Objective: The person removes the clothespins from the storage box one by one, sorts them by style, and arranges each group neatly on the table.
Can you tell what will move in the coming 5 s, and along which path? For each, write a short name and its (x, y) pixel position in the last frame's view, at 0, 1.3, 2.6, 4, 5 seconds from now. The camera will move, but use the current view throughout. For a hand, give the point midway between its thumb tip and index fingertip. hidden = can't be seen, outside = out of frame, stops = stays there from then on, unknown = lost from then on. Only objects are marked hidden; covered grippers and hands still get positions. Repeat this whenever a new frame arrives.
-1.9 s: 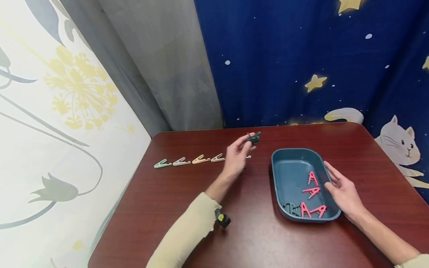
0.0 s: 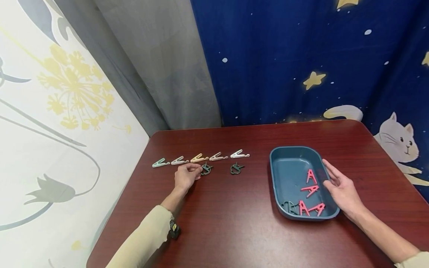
dark green clip: (290, 208) (290, 208) (290, 208) (302, 195) (259, 150)
left hand: (197, 168) (234, 129) (297, 201) (304, 194) (253, 148)

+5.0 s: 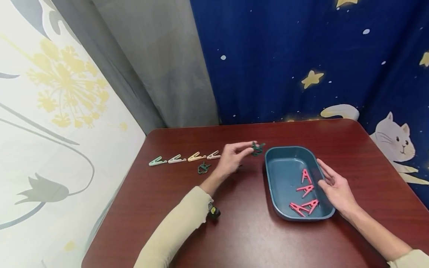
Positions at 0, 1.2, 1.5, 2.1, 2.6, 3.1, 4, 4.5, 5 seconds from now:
dark green clip: (257, 149) (168, 170) stops
left hand: (252, 146) (161, 166) (160, 169) (161, 168) (151, 139) (214, 120) (298, 149) (305, 168) (306, 175)

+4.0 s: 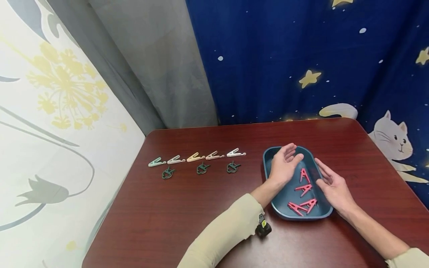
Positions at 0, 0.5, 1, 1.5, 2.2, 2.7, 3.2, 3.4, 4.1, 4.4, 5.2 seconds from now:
red clothespin: (304, 176) (304, 176) (304, 176) (302, 175) (302, 166) (301, 157) (284, 145) (270, 145) (237, 163) (232, 173) (233, 182)
left hand: (296, 149) (303, 167) (304, 174) (302, 173) (299, 161) (295, 153) (275, 142) (261, 143) (229, 165) (225, 174) (225, 183)

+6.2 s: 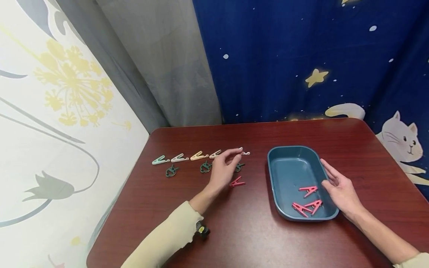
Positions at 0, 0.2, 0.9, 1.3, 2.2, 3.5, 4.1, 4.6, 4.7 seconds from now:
red clothespin: (309, 191) (309, 191) (309, 191) (310, 190) (311, 187) (315, 175) (308, 164) (262, 158) (251, 159)
left hand: (239, 154) (256, 145) (312, 169) (312, 181) (313, 188) (311, 170) (300, 162) (255, 158) (245, 160)

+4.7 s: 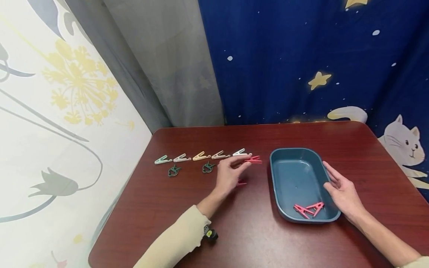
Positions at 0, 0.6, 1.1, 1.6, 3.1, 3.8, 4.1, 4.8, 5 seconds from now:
red clothespin: (253, 159) (220, 174) (212, 183) stops
red clothespin: (317, 208) (317, 208) (317, 208) (317, 208) (317, 208) (317, 208) (320, 206) (318, 200) (318, 196)
left hand: (247, 160) (213, 174) (206, 184) (206, 186) (296, 161) (323, 198) (323, 205) (320, 203) (320, 198)

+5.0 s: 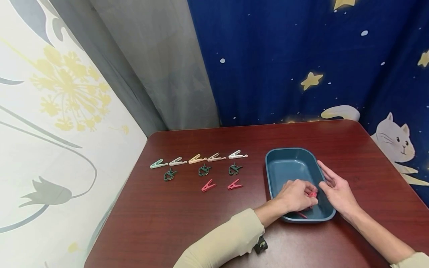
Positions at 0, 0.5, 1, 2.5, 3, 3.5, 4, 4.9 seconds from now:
red clothespin: (312, 195) (312, 195) (316, 194) (285, 168) (235, 157) (200, 172) (190, 185) (182, 188)
left hand: (315, 198) (313, 191) (312, 191) (283, 167) (232, 157) (196, 172) (184, 185) (177, 189)

